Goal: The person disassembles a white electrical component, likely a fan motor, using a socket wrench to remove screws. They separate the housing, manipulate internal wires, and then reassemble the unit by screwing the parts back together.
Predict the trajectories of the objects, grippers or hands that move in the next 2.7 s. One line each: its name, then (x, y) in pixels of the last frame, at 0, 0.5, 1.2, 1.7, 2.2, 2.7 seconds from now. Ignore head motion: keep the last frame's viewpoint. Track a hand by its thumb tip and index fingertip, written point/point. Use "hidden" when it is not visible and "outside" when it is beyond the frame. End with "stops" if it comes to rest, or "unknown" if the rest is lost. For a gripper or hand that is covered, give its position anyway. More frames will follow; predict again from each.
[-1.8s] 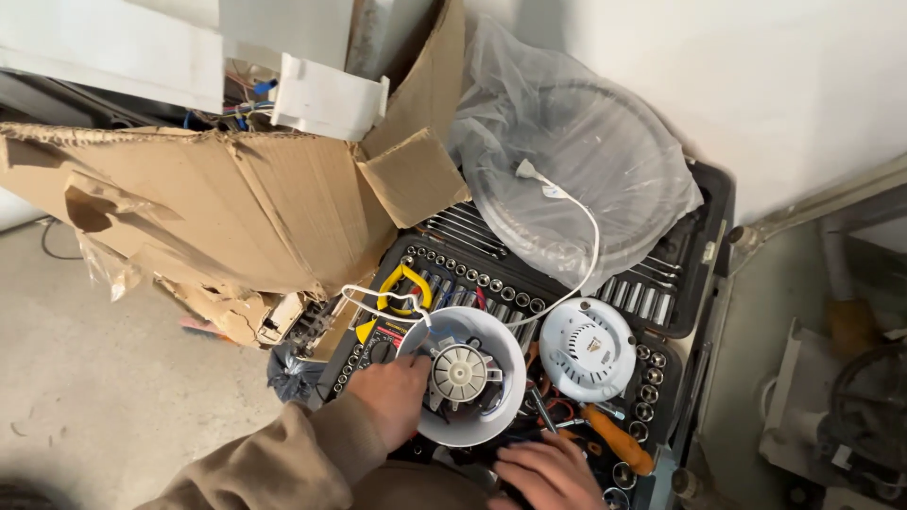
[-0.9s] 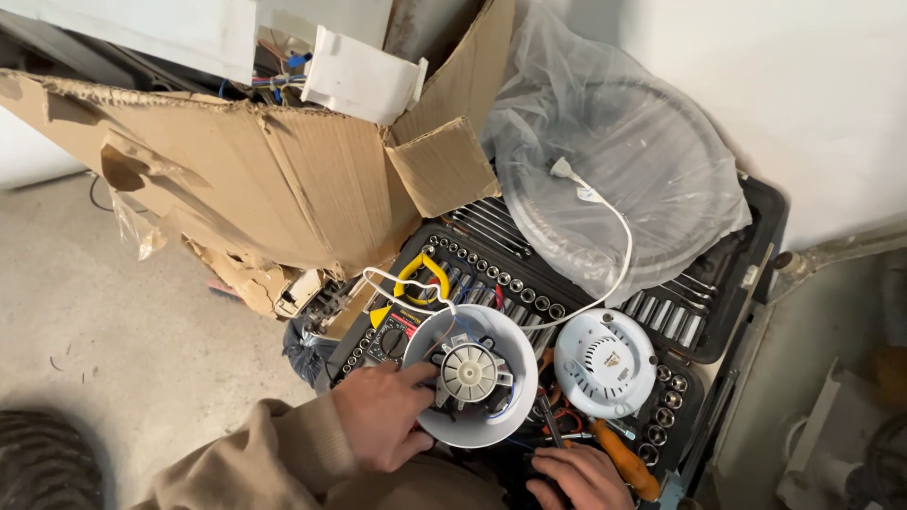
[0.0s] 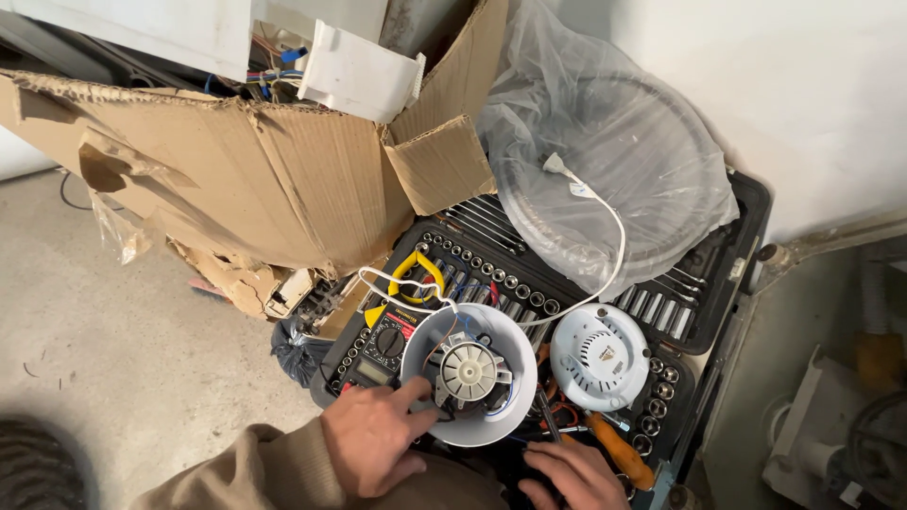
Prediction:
left hand: (415, 472)/(432, 420) (407, 452)/(409, 378) (390, 453)/(381, 406) (388, 453)/(388, 393) (411, 459)/(432, 376) (403, 461)/(428, 376)
right hand: (524, 486)/(531, 456) (437, 493)/(447, 417) (444, 483)/(472, 418) (463, 477)/(494, 410) (472, 473)/(495, 433) (438, 490)/(455, 426)

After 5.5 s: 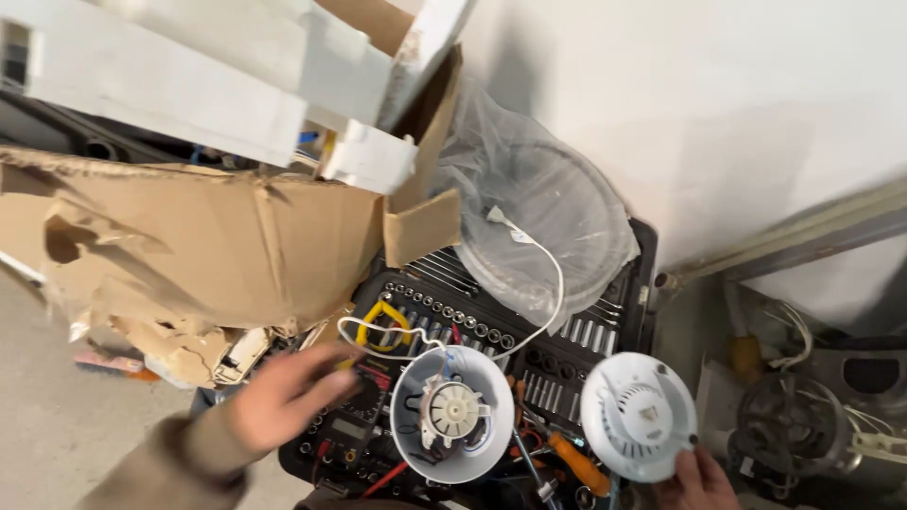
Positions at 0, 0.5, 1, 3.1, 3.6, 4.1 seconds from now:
white round vented base cover: (638, 417) (586, 427) (539, 437) hidden hidden (527, 432)
white motor housing with fan: (452, 414) (452, 414) (452, 414) (426, 417) (421, 413) (414, 414)
white power cord with plug: (421, 336) (403, 334) (391, 341) (400, 338) stops
left hand: (344, 378)/(360, 356) (406, 336)/(418, 330) (401, 348)/(403, 340) (411, 373)/(429, 365) (407, 372)/(425, 362) (415, 363)/(422, 347)

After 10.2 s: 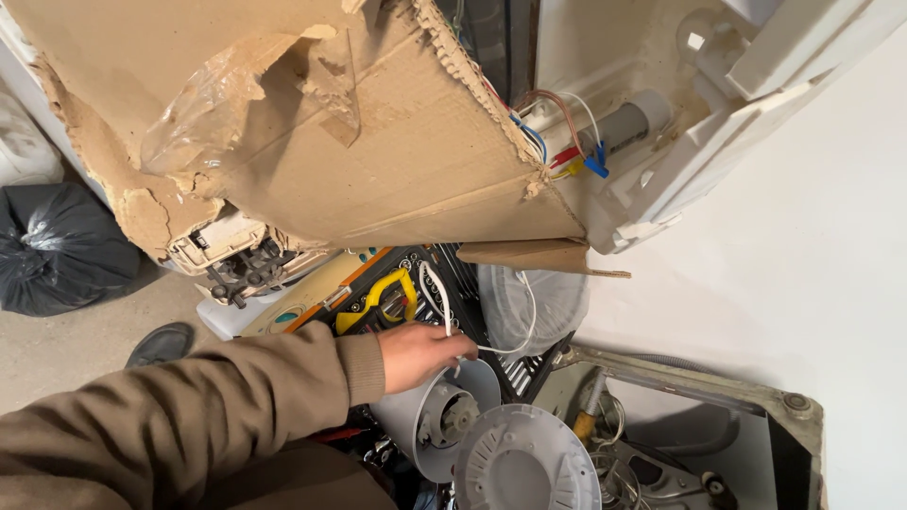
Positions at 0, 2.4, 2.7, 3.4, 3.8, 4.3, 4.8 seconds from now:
white round vented base cover: hidden hidden (472, 441) (458, 424) (459, 422) (461, 415) (441, 413)
white motor housing with fan: (437, 417) (441, 417) (420, 411) (408, 404) (408, 404) (408, 409) (422, 414)
white power cord with plug: (448, 326) (452, 324) (450, 321) (466, 326) (452, 322) (445, 322) (441, 334)
left hand: (454, 369)/(468, 356) (449, 364)/(460, 356) (444, 362)/(458, 351) (451, 369)/(468, 364) (446, 372)/(470, 355) (450, 371)/(467, 367) (393, 455)/(444, 379)

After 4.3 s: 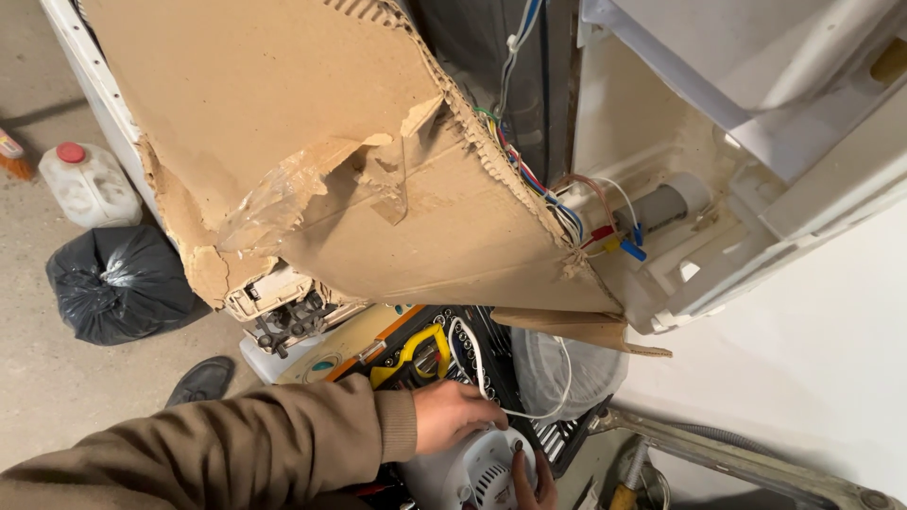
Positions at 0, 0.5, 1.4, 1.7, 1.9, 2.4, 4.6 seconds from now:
white round vented base cover: (492, 473) (473, 472) (478, 472) (473, 473) (475, 473) (478, 475) hidden
white power cord with plug: (480, 380) (472, 390) (449, 382) (451, 384) (458, 387) (450, 376) (487, 391)
left hand: (484, 430)/(502, 427) outside/(479, 438) (472, 415)/(475, 410) (474, 424)/(476, 419) (478, 434)/(490, 413) (476, 401)/(466, 406) (490, 427)/(476, 426)
right hand: (517, 476)/(515, 458) (460, 509)/(507, 445) (451, 500)/(502, 451) stops

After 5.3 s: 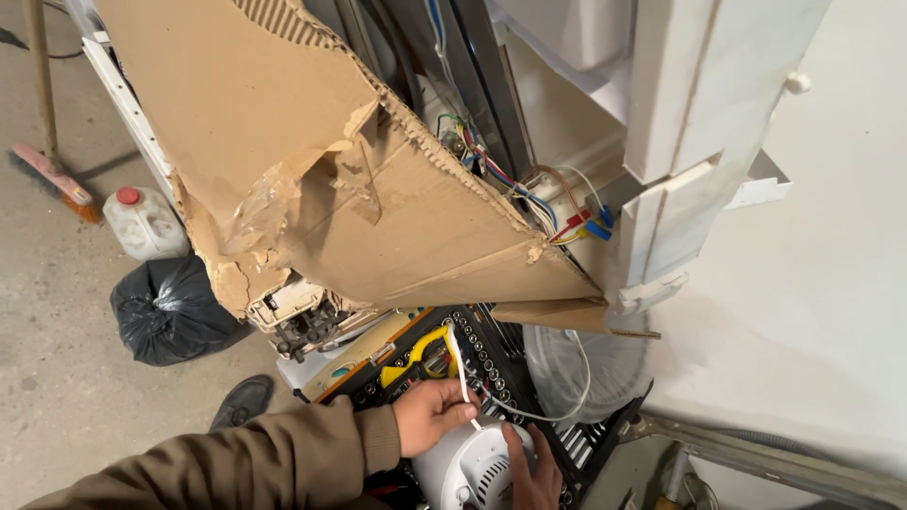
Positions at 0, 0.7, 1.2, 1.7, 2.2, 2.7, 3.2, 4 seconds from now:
white round vented base cover: (490, 470) (478, 475) (481, 476) (486, 477) (473, 474) (476, 468) (472, 472) (469, 469)
white motor housing with fan: (445, 462) (454, 473) (462, 474) (470, 475) (470, 475) (477, 458) (474, 451) (472, 448)
white power cord with plug: (465, 391) (444, 366) stops
left hand: (474, 416)/(477, 414) outside/(469, 421) outside/(479, 422) outside/(485, 408) outside/(464, 408) outside/(480, 404) (440, 485)/(469, 404) (448, 482)/(477, 404)
right hand: (486, 482)/(507, 434) (460, 508)/(499, 418) (458, 507)/(509, 451) (462, 500)/(514, 451) outside/(524, 462) outside/(509, 459) (497, 483)/(501, 452) (487, 481)/(506, 449)

